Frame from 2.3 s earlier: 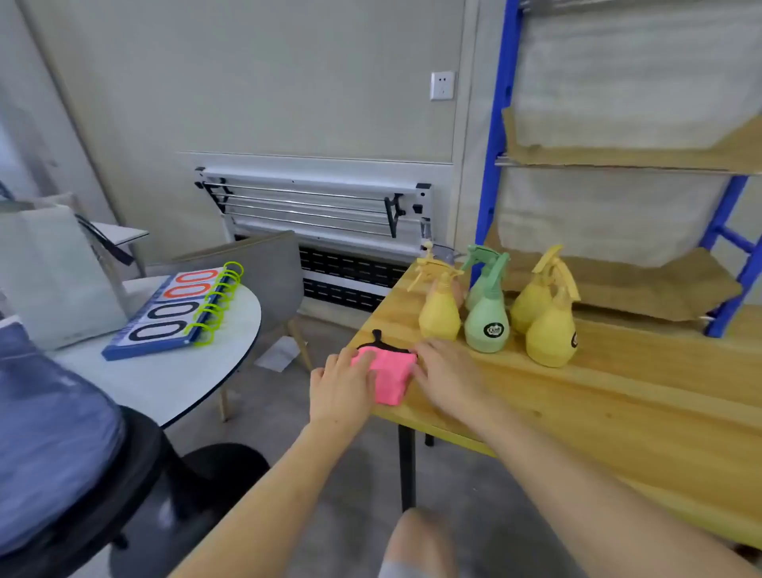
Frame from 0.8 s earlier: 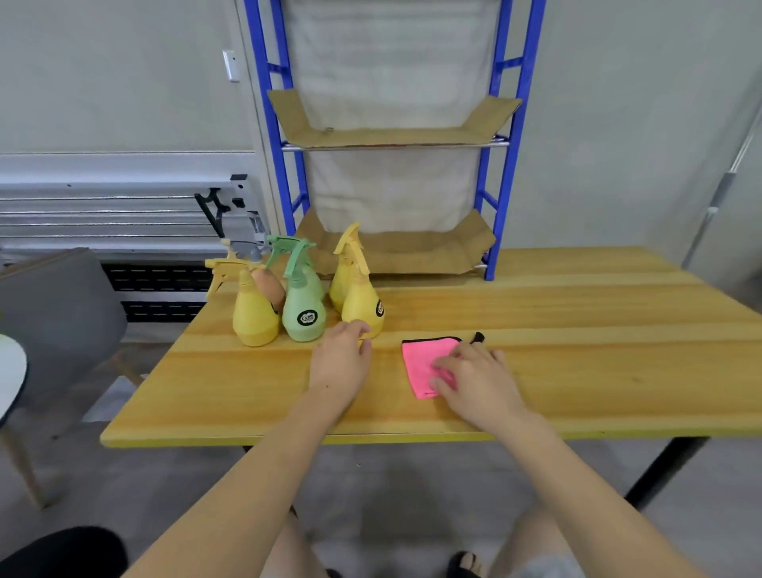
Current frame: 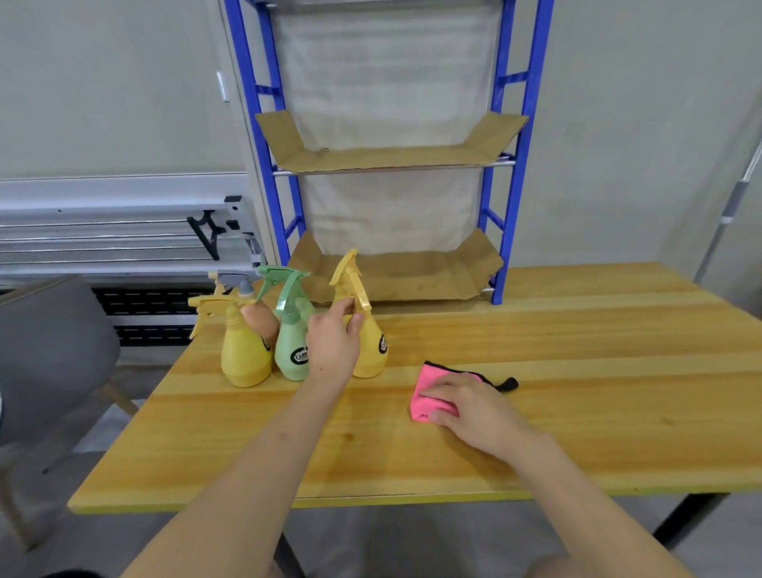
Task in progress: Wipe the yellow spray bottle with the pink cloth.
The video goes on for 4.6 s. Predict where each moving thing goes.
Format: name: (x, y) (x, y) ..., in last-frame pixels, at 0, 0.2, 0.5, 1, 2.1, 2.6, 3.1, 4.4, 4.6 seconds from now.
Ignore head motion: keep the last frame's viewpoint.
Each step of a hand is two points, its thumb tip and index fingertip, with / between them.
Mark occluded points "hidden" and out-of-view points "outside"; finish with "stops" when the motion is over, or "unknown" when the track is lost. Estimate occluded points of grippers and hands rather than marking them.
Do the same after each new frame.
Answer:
pink cloth with black trim: (433, 391) (432, 389) (439, 371) (410, 328) (391, 324) (402, 369) (407, 335) (401, 362) (398, 363)
yellow spray bottle: (368, 338) (373, 345) (378, 361) (380, 370) stops
left hand: (358, 313)/(350, 299) (364, 318)/(360, 308) (367, 335)/(365, 323) (371, 344)/(368, 326) (372, 347)/(363, 326) (372, 350)/(366, 329) (384, 330)/(373, 310) (375, 329)/(387, 311) (379, 332)/(395, 312)
right hand: (431, 409)/(419, 391) (429, 397)/(420, 390) (441, 365)/(431, 348) (400, 301)/(390, 294) (366, 302)/(356, 296) (389, 345)/(376, 333) (407, 307)/(401, 291) (393, 334)/(393, 328) (389, 333)/(393, 323)

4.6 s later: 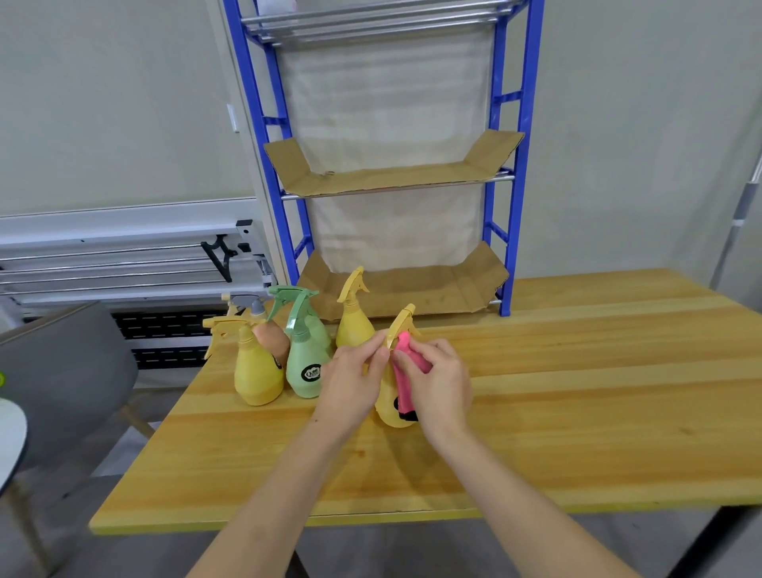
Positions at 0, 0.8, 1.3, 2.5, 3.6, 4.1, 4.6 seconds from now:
pink cloth with black trim: (406, 378) (440, 359) (434, 374) (442, 384) (421, 375) (401, 359) (420, 355)
left hand: (387, 347)/(401, 327) (386, 328)/(389, 323) (376, 329)/(382, 321) (383, 326)/(390, 319) (374, 334)/(383, 321) (372, 327)/(385, 343) (369, 328)/(378, 353)
right hand: (397, 348)/(400, 337) (444, 334)/(447, 318) (425, 343)/(421, 341) (428, 349)/(429, 358) (423, 349)/(415, 331) (388, 337)/(379, 316) (404, 329)/(393, 321)

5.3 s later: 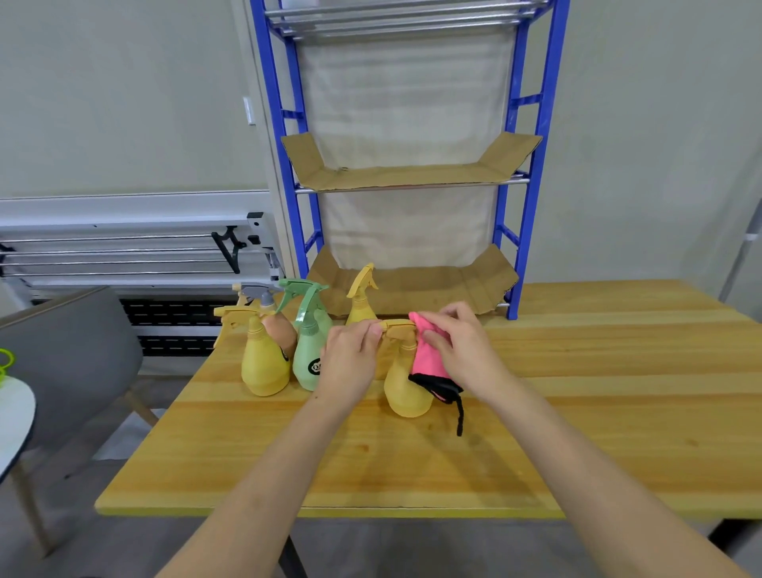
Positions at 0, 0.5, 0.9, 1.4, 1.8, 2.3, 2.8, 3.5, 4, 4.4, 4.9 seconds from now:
pink cloth with black trim: (429, 358) (413, 384) (413, 385) (426, 382) (424, 383) (448, 384) (430, 384) (424, 382) (417, 378) (419, 411) (412, 383)
left hand: (377, 321)/(388, 344) (385, 322)/(391, 320) (384, 323)/(390, 319) (384, 320)/(391, 317) (383, 318)/(391, 315) (373, 320)/(367, 317) (394, 349)/(388, 333) (404, 339)/(395, 340) (399, 346)/(398, 350) (415, 363)/(424, 352) (389, 358)/(393, 338)
right hand: (426, 332)/(417, 312) (406, 368)/(399, 356) (409, 358)/(403, 351) (427, 356)/(414, 344) (429, 355)/(419, 351) (453, 367)/(450, 346) (432, 356)/(427, 351) (422, 373)/(421, 348) (418, 368)/(419, 346) (421, 397)/(413, 404) (409, 365)/(409, 339)

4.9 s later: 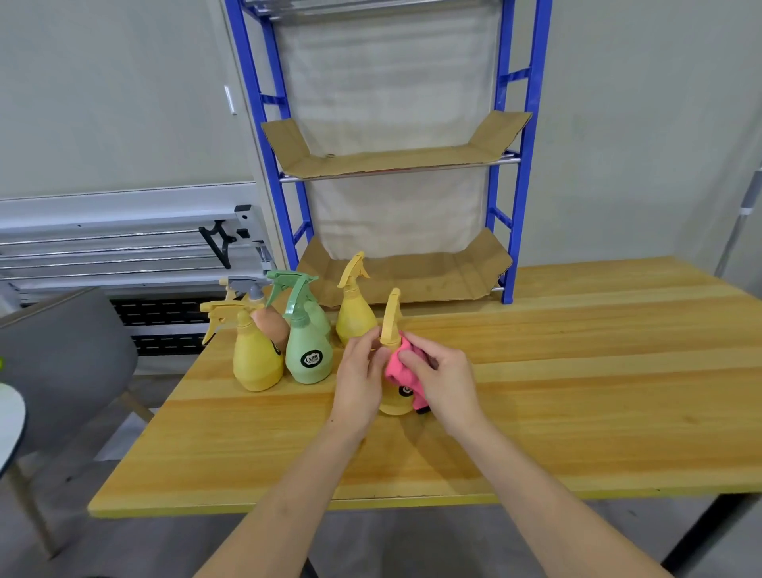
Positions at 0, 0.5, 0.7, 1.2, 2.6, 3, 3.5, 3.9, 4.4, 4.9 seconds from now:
pink cloth with black trim: (406, 372) (409, 376) (405, 375) (405, 378) (414, 391) (409, 381) (412, 383) (417, 380) (420, 392) (418, 390)
left hand: (382, 347)/(386, 327) (394, 345)/(385, 335) (388, 342)/(381, 345) (386, 347)/(381, 339) (387, 369)/(381, 350) (388, 369)/(382, 353) (385, 375)/(383, 351) (386, 379)/(385, 354) (389, 370)/(384, 347) (392, 368)/(381, 341)
right hand: (402, 353)/(402, 327) (403, 370)/(405, 341) (396, 367)/(396, 334) (399, 377)/(402, 338) (409, 392)/(407, 348) (406, 369)/(399, 338) (410, 391)/(412, 346) (412, 372)/(411, 334) (412, 400)/(420, 354) (411, 380)/(405, 351)

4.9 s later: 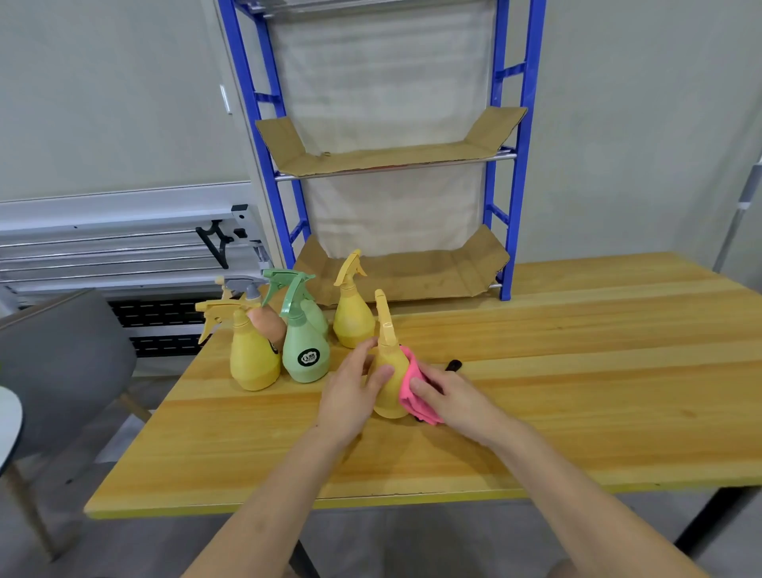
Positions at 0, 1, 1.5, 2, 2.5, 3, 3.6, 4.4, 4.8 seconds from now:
pink cloth with black trim: (416, 387) (416, 394) (418, 394) (416, 380) (423, 365) (433, 358) (430, 352) (445, 393) (477, 372)
yellow spray bottle: (389, 371) (389, 369) (384, 357) (381, 329) (392, 318) (389, 318) (388, 313) (385, 328) (405, 366)
left hand: (389, 365)/(378, 338) (385, 359)/(380, 350) (372, 326)/(379, 325) (349, 294)/(365, 292) (383, 300)/(383, 293) (384, 298)/(369, 292) (403, 301)/(393, 289) (406, 326)/(389, 312) (431, 365)/(385, 333)
right hand: (408, 377)/(401, 348) (409, 389)/(408, 379) (410, 390)/(416, 346) (418, 356)/(420, 311) (411, 368)/(432, 313) (410, 368)/(442, 313) (410, 363)/(441, 307) (442, 365)/(451, 346) (487, 340)/(488, 323)

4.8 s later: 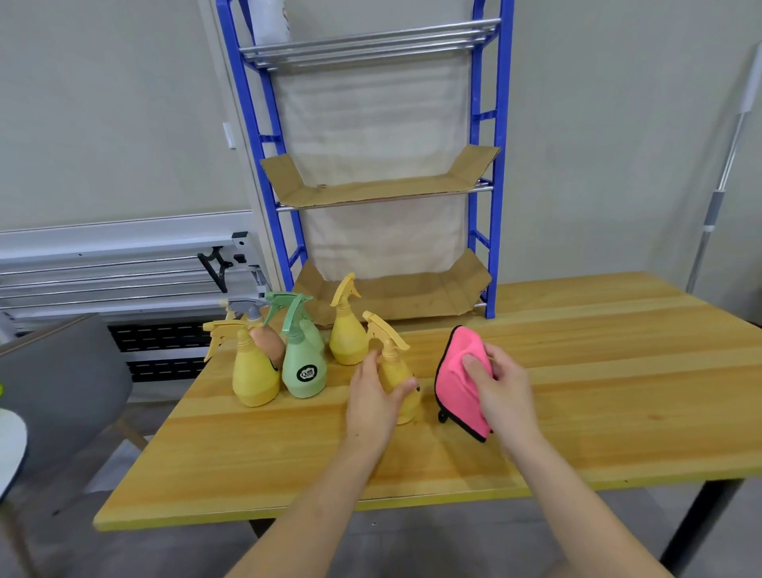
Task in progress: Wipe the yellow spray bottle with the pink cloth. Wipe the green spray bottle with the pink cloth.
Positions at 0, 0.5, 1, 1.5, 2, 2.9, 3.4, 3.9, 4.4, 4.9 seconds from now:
pink cloth with black trim: (461, 381) (497, 370) (546, 349) (536, 346) (446, 345) (423, 343) (396, 350) (399, 337) (385, 314) (386, 336)
yellow spray bottle: (396, 378) (430, 360) (492, 317) (494, 311) stops
green spray bottle: (301, 358) (301, 358) (301, 358) (301, 358) (301, 358) (301, 358) (310, 359) (343, 373) (391, 382) (392, 383)
left hand: (420, 377)/(378, 349) (439, 374)/(411, 339) (499, 331)/(477, 303) (489, 321)/(469, 306) (366, 327)/(354, 315) (344, 319)/(319, 305) (298, 331)/(276, 323) (336, 345)/(326, 337) (387, 357)/(372, 339) (386, 357)/(372, 339)
right hand: (468, 352)/(470, 337) (505, 347)/(506, 335) (551, 336)/(550, 321) (543, 333)/(540, 318) (452, 330)/(446, 318) (429, 328)/(424, 314) (401, 331)/(398, 317) (403, 323)/(397, 306) (378, 308)/(371, 298) (398, 342)/(371, 326)

